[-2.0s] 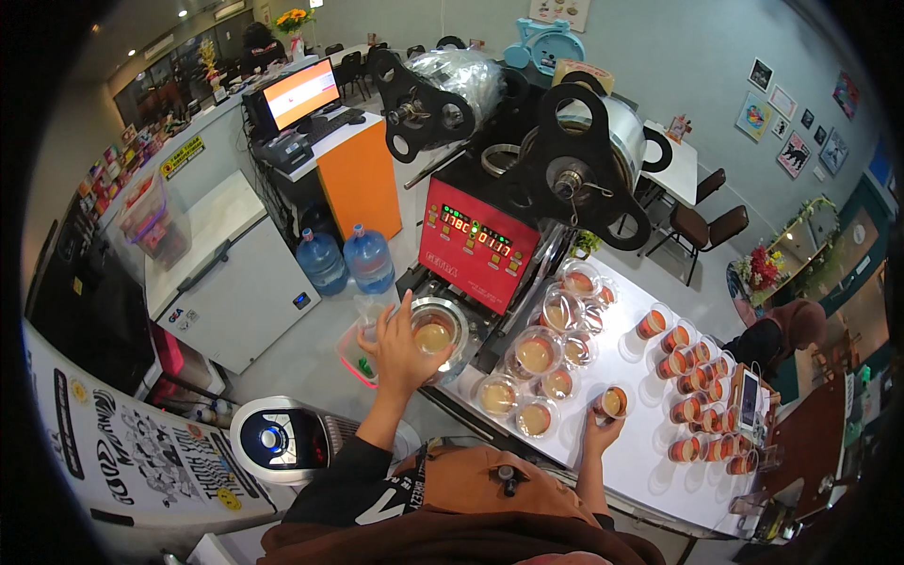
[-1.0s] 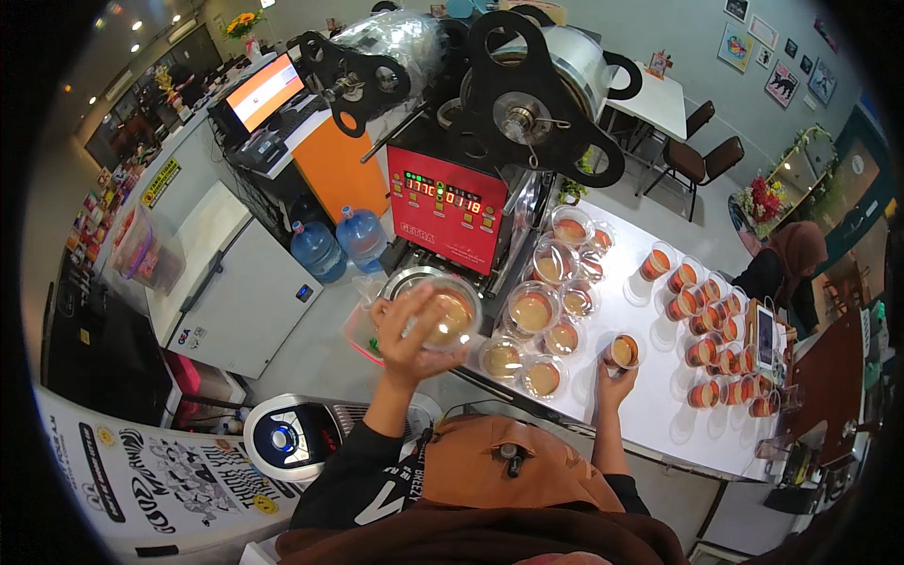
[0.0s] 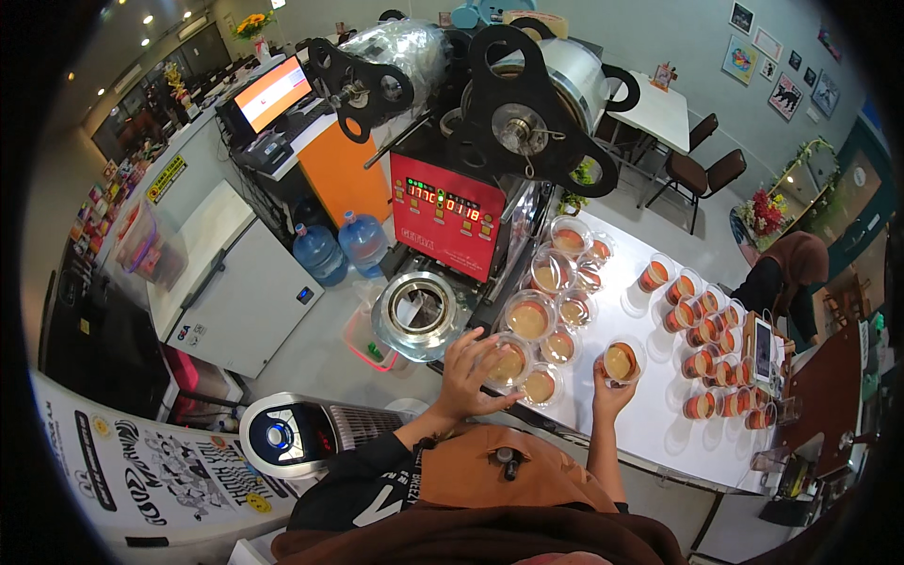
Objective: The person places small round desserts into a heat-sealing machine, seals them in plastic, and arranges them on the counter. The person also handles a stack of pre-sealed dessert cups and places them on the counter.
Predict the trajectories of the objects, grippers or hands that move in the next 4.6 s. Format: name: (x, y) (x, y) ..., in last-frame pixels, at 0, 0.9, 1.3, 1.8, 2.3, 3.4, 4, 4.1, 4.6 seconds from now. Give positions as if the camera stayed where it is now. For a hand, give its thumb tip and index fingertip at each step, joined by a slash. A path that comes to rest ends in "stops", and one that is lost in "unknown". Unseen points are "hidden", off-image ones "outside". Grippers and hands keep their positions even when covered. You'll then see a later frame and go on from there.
clear plastic dessert cup with orange band: (619, 363) (413, 289) (412, 298) (414, 312) (434, 291) (434, 291) (434, 291) (434, 291) hidden
left hand: (521, 389)/(508, 346) (455, 302)/(380, 254) (445, 306)/(386, 263) (437, 335)/(386, 291) (454, 307)/(396, 280) (462, 310)/(408, 268) (440, 388)/(388, 360) (443, 424)/(402, 392) (423, 492)/(411, 466)
right hand: (595, 365)/(624, 352) (517, 381)/(546, 339) (553, 373)/(581, 344) (591, 371)/(613, 351) (590, 386)/(605, 375) (591, 392)/(593, 392) (581, 387)/(585, 384) (578, 385)/(583, 381) (615, 438)/(631, 422)

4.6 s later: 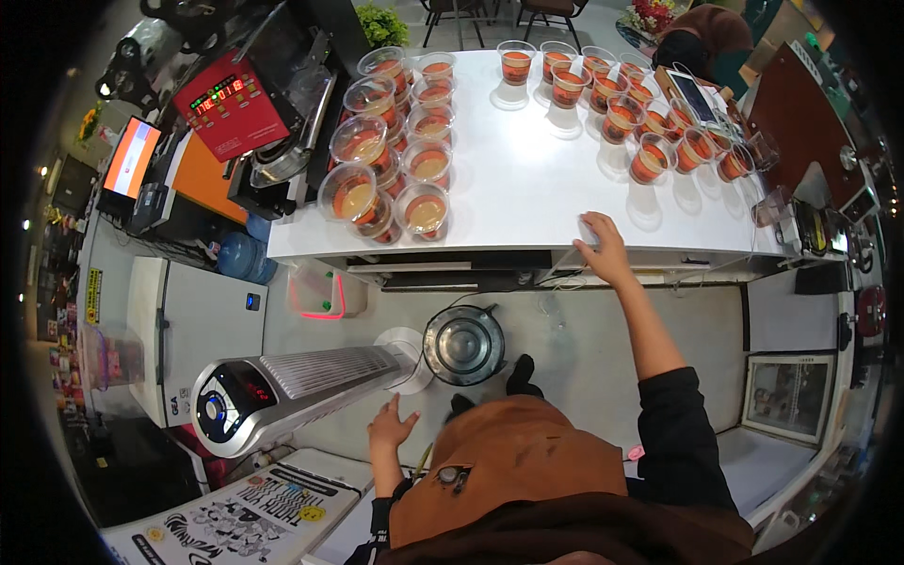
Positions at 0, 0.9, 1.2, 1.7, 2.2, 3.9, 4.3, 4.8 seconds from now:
left hand: (421, 411)/(397, 391) (441, 366)/(436, 355) (480, 256)/(485, 235) (475, 273)/(469, 256) (468, 274)/(459, 257) (460, 249)/(453, 241) (485, 237)/(475, 228) (481, 234)/(469, 230)
right hand: (575, 243)/(581, 218) (584, 412)/(593, 403) (529, 355)/(531, 346) (505, 344)/(507, 339) (469, 346)/(471, 339) (544, 326)/(553, 311) (536, 317)/(539, 305) (760, 260)/(760, 260)

